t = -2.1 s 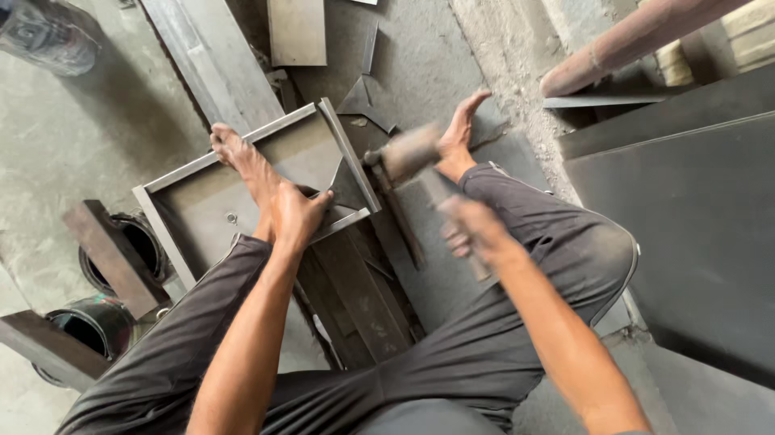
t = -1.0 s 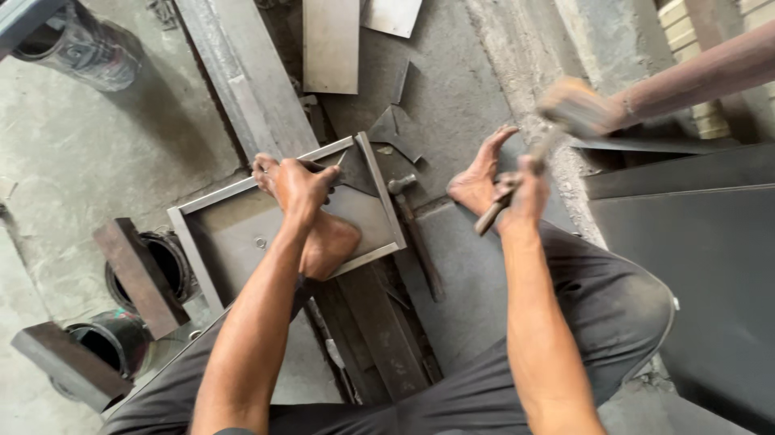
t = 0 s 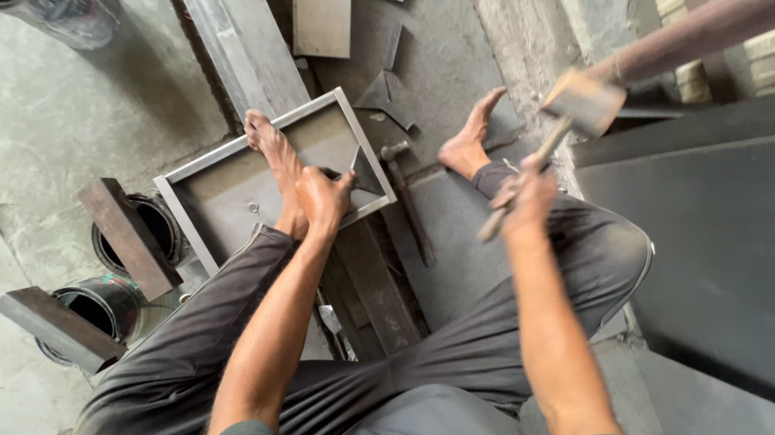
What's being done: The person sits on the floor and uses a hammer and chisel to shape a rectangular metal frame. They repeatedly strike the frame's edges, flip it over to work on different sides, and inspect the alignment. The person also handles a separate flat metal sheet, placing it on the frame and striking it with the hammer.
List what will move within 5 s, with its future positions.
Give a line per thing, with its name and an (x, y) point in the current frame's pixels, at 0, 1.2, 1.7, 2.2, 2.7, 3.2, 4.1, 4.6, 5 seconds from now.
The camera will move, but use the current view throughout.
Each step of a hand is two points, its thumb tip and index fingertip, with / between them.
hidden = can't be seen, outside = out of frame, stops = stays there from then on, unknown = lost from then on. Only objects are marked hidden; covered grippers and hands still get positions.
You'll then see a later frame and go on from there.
wooden mallet: (567, 126) (382, 96) (464, 172) (416, 172) (401, 91) (378, 106) (424, 104) (434, 129) (421, 179)
wide flat steel chisel: (361, 175) (328, 145) (356, 174) (357, 177) (343, 144) (344, 118) (331, 124) (340, 148) (359, 157)
left hand: (347, 174)/(328, 179) (326, 139)/(296, 147) (347, 171)/(323, 182) (351, 173)/(328, 185) (338, 134)/(311, 147) (331, 111)/(313, 121) (321, 126)/(291, 130) (330, 147)/(305, 158) (348, 148)/(332, 159)
right hand: (516, 159)/(514, 165) (383, 142)/(390, 125) (433, 221)/(438, 217) (420, 219)/(435, 191) (400, 133)/(414, 107) (393, 133)/(394, 110) (418, 145)/(422, 142) (435, 168)/(432, 158) (439, 195)/(437, 175)

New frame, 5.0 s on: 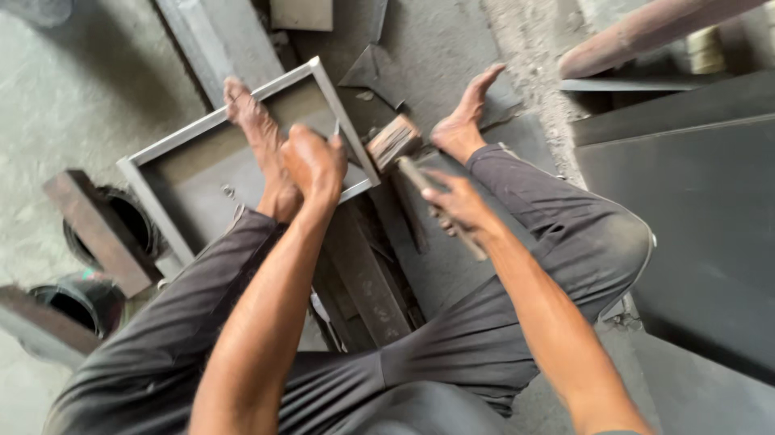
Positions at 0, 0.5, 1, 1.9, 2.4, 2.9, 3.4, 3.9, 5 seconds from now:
wooden mallet: (409, 164) (423, 193) (442, 171) (402, 91) (379, 101) (429, 171) (416, 138) (390, 86) (421, 120)
wide flat steel chisel: (343, 144) (347, 154) (346, 159) (321, 114) (324, 106) (347, 153) (338, 136) (332, 124) (329, 148)
left hand: (331, 134)/(315, 147) (330, 147)/(318, 151) (336, 144)/(325, 153) (319, 108)/(262, 85) (312, 98)/(286, 104) (336, 150)/(318, 159) (326, 136)/(308, 143) (319, 118)/(290, 123) (320, 135)/(252, 101)
right hand: (428, 181)/(426, 159) (436, 212)/(433, 191) (436, 205)/(442, 182) (392, 128)/(395, 105) (393, 124)/(392, 98) (437, 206)/(441, 179) (412, 182)/(413, 158) (385, 129)/(384, 103) (420, 181)/(420, 160)

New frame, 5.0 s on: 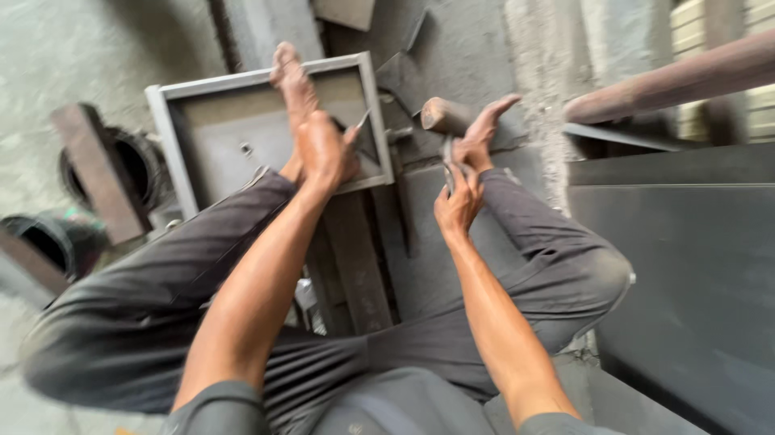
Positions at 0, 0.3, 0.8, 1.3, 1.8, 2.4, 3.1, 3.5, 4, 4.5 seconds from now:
rectangular sheet metal tray: (271, 138) (271, 138) (271, 138) (271, 138) (297, 146) (284, 166) (224, 174) (214, 171) (224, 150) (219, 174)
wide flat steel chisel: (363, 134) (358, 138) (365, 125) (362, 133) (386, 256) (329, 201) (271, 220) (282, 214) (294, 205) (268, 144)
ball-peen hammer: (402, 187) (402, 187) (402, 187) (402, 187) (402, 187) (402, 187) (402, 187) (402, 187) (402, 187) (412, 169)
flat steel bar: hidden hidden hidden hidden (235, 35) (235, 35) (270, 7) outside outside outside
left hand: (356, 120)/(303, 71) (349, 119)/(291, 69) (356, 116)/(300, 64) (351, 125)/(335, 131) (345, 237)/(334, 224) (290, 213)/(292, 212) (237, 236)/(245, 242) (248, 229)/(256, 241) (256, 211)/(258, 224) (253, 129)/(250, 150)
right hand: (438, 186)/(444, 166) (352, 316)/(330, 304) (334, 226)/(330, 218) (377, 137)/(386, 113) (395, 129)/(401, 112) (391, 153)/(397, 122) (321, 110)/(315, 86) (305, 65)/(302, 26) (319, 129)/(308, 79) (404, 167)/(423, 142)

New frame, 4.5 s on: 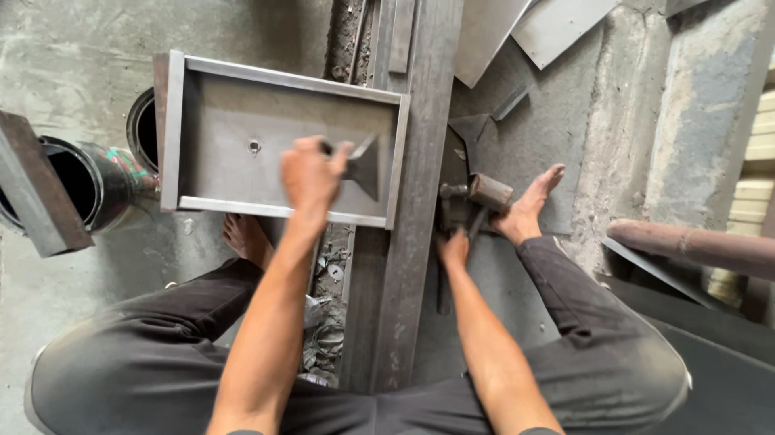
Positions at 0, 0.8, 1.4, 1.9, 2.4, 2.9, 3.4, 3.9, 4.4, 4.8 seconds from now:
wide flat steel chisel: (356, 162) (381, 186) (393, 212) (403, 203) (398, 163) (404, 143) (413, 169) (402, 196) (397, 198) (360, 157)
ball-peen hammer: (449, 236) (533, 234) (398, 243) (369, 224) (342, 182) (353, 128) (332, 168) (372, 261) (443, 258) (421, 261)
left hand: (351, 143)/(336, 160) (383, 178)/(386, 191) (406, 211)/(397, 221) (415, 202)/(402, 211) (412, 158)/(404, 161) (417, 148)/(408, 161) (420, 170)/(407, 178) (414, 201)/(403, 209) (413, 194)/(401, 203) (363, 157)/(355, 162)
right hand: (438, 229)/(464, 214) (532, 299)/(559, 227) (441, 287)/(405, 225) (430, 261)/(381, 197) (433, 230)/(380, 161) (448, 215)/(413, 132) (406, 263)/(347, 181) (416, 301)/(377, 231) (459, 283)/(445, 220) (431, 294)/(439, 252)

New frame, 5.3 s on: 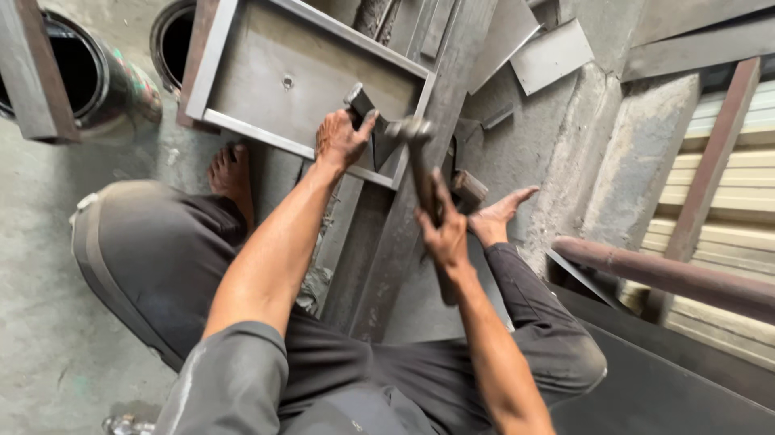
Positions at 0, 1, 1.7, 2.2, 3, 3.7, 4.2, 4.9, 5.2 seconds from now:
wide flat steel chisel: (369, 118) (422, 115) (426, 120) (403, 138) (405, 146) (410, 136) (413, 128) (412, 122) (406, 130)
ball-peen hammer: (424, 181) (468, 94) (434, 123) (376, 153) (378, 170) (396, 104) (426, 39) (396, 74) (387, 122)
left hand: (380, 114)/(363, 124) (433, 114)/(416, 127) (422, 123)/(409, 118) (402, 154)/(393, 155) (402, 165)/(393, 169) (409, 151)/(398, 160) (414, 128)/(403, 138) (411, 141)/(400, 146) (409, 145)/(395, 152)
right hand: (419, 211)/(441, 171) (498, 167)/(508, 87) (457, 140)/(437, 77) (413, 191)/(381, 125) (407, 193)/(377, 135) (430, 192)/(425, 116) (436, 143)/(438, 48) (454, 166)/(450, 87) (419, 172)/(404, 98)

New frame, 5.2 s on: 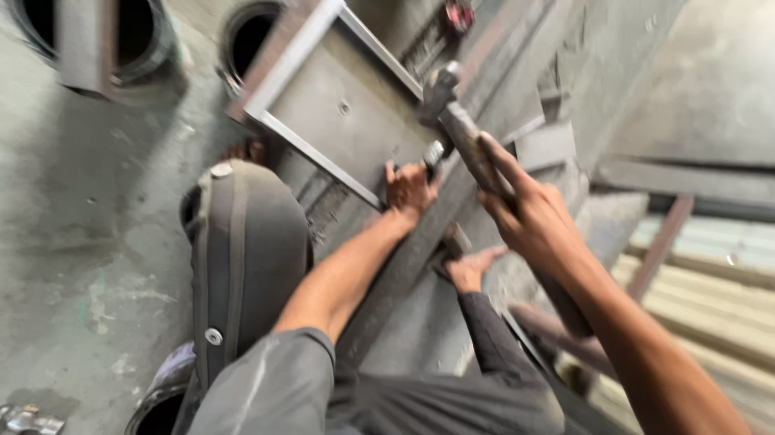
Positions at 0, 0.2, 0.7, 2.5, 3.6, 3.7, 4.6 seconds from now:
rectangular sheet metal tray: (351, 109) (351, 109) (351, 109) (351, 109) (421, 131) (415, 128) (444, 118)
wide flat steel chisel: (432, 158) (428, 170) (414, 175) (469, 179) (452, 274) stops
ball-peen hammer: (472, 147) (524, 117) (498, 123) (450, 254) hidden hidden (480, 234)
flat steel bar: hidden hidden hidden (496, 85) (496, 85) (498, 79) (480, 88)
left hand: (441, 173)/(425, 176) (437, 176)/(425, 178) (422, 184)/(417, 187) (464, 184)/(458, 173) (458, 130)/(444, 121) (466, 139)/(471, 115) (476, 186)/(484, 135)
right hand: (482, 199)/(491, 132) (516, 207)/(570, 148) (477, 205)/(502, 126) (484, 241)/(480, 230) (456, 195)/(447, 202) (454, 194)/(444, 200) (472, 227)/(490, 223)

